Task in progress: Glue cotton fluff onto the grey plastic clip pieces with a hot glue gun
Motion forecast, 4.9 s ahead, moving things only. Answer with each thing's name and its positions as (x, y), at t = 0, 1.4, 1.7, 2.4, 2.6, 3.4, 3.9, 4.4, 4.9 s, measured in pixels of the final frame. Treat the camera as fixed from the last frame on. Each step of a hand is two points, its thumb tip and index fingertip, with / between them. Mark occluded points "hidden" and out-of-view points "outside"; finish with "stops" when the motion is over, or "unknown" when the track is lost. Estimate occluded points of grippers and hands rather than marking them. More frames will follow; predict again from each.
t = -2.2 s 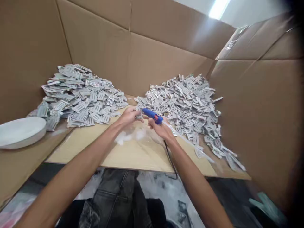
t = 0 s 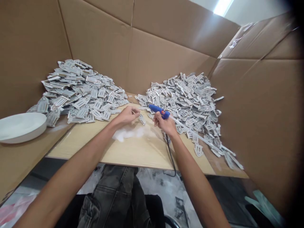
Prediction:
blue hot glue gun: (159, 111) (158, 111) (154, 114) (153, 114) (153, 114) (162, 109) (160, 111) (160, 111) (154, 115)
grey plastic clip: (141, 118) (136, 113) (139, 113) (140, 113) (140, 113) (133, 111) hidden hidden hidden
left hand: (140, 115)/(141, 113) (140, 111)/(142, 109) (143, 110)/(144, 108) (143, 110)/(145, 107) (143, 109)/(145, 107) (134, 112)/(134, 110) (100, 88)/(86, 87) (127, 101)/(125, 102) (143, 130)/(141, 128)
right hand: (156, 109)/(154, 120) (154, 110)/(153, 121) (149, 114)/(151, 122) (147, 115)/(151, 124) (147, 115)/(152, 124) (156, 109)/(158, 118) (154, 109)/(157, 119) (154, 111)/(156, 116) (154, 120)/(155, 118)

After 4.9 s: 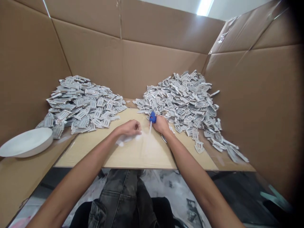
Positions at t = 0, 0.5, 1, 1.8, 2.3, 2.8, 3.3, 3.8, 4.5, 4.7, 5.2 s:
blue hot glue gun: (152, 117) (151, 113) (153, 113) (154, 112) (154, 113) (152, 114) (150, 114) (157, 111) (192, 114) (201, 115) (160, 111)
grey plastic clip: hidden (145, 118) (141, 120) (143, 120) (143, 120) (142, 119) (138, 118) (142, 122) (142, 121) (142, 119) (137, 116)
left hand: (142, 133)/(140, 132) (145, 116)/(144, 116) (146, 114)/(144, 116) (147, 120)/(147, 118) (143, 127)/(148, 120) (145, 124)/(147, 117) (141, 115)/(140, 113) (148, 122)/(143, 109) (147, 123)/(140, 106) (146, 120)/(140, 105) (138, 112)/(138, 111)
right hand: (153, 122)/(154, 120) (143, 120)/(147, 118) (142, 119)/(145, 118) (146, 117)/(148, 119) (145, 117)/(148, 119) (144, 119)/(147, 119) (144, 117)/(147, 120) (144, 117)/(148, 115) unknown

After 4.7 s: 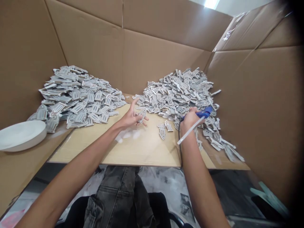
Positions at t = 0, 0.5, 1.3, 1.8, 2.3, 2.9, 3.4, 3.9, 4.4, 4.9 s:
blue hot glue gun: (202, 113) (161, 107) (151, 113) (151, 113) (150, 112) (159, 107) (164, 106) (153, 112) stops
grey plastic clip: (142, 115) (136, 111) (137, 111) (137, 110) (137, 110) (138, 108) (138, 110) (138, 113) stops
left hand: (146, 117)/(140, 100) (138, 108)/(138, 106) (142, 114)/(141, 106) (142, 113)/(139, 106) (142, 113)/(139, 106) (143, 111)/(136, 108) (138, 106)/(134, 111) (139, 110)/(138, 113) stops
right hand: (197, 104)/(194, 108) (157, 107)/(153, 116) (145, 115)/(149, 124) (145, 115)/(149, 124) (144, 114)/(148, 123) (152, 107)/(156, 114) (160, 104)/(157, 113) (148, 112)/(150, 123) (148, 113)/(152, 125) (147, 114)/(151, 124)

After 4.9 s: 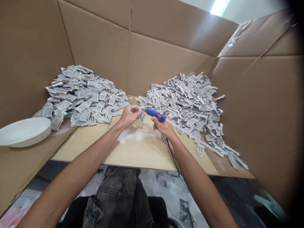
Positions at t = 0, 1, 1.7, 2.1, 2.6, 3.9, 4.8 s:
blue hot glue gun: (155, 115) (161, 113) (165, 119) (163, 120) (158, 120) (161, 111) (157, 112)
left hand: (143, 112)/(141, 114) (126, 102)/(124, 104) (139, 136)/(138, 132) (145, 123)/(142, 124) (146, 121)/(144, 121) (150, 125)/(151, 111) (150, 116)/(145, 114)
right hand: (150, 116)/(154, 126) (156, 112)/(158, 119) (161, 129)/(166, 127) (162, 130)/(163, 128) (157, 129)/(159, 127) (152, 115)/(154, 116) (148, 116)/(151, 114)

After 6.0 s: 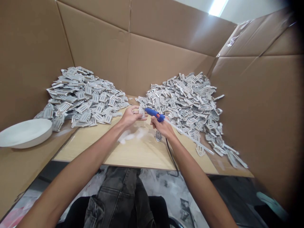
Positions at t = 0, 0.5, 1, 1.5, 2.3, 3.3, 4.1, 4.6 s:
blue hot glue gun: (155, 114) (154, 114) (155, 113) (149, 116) (155, 115) (155, 115) (163, 111) (163, 111)
left hand: (146, 115)/(143, 109) (146, 115)/(142, 109) (146, 114)/(141, 108) (147, 113)/(141, 108) (144, 112)/(140, 116) (145, 112)/(141, 116) (119, 100)/(118, 102) (107, 105)/(101, 98)
right hand: (150, 115)/(152, 123) (149, 115)/(152, 124) (150, 114)/(154, 126) (145, 118)/(150, 120) (150, 116)/(155, 126) (150, 115)/(155, 126) (158, 110)/(161, 120) (157, 110)/(161, 120)

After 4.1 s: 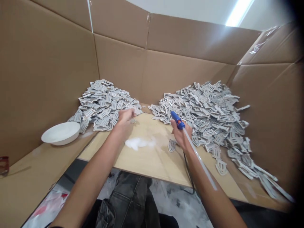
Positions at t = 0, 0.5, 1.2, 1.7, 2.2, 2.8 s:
left hand: (135, 108)/(133, 110) (124, 112)/(119, 106) (135, 123)/(126, 131) (105, 115)/(98, 106) (124, 111)/(127, 109) (126, 109)/(127, 111)

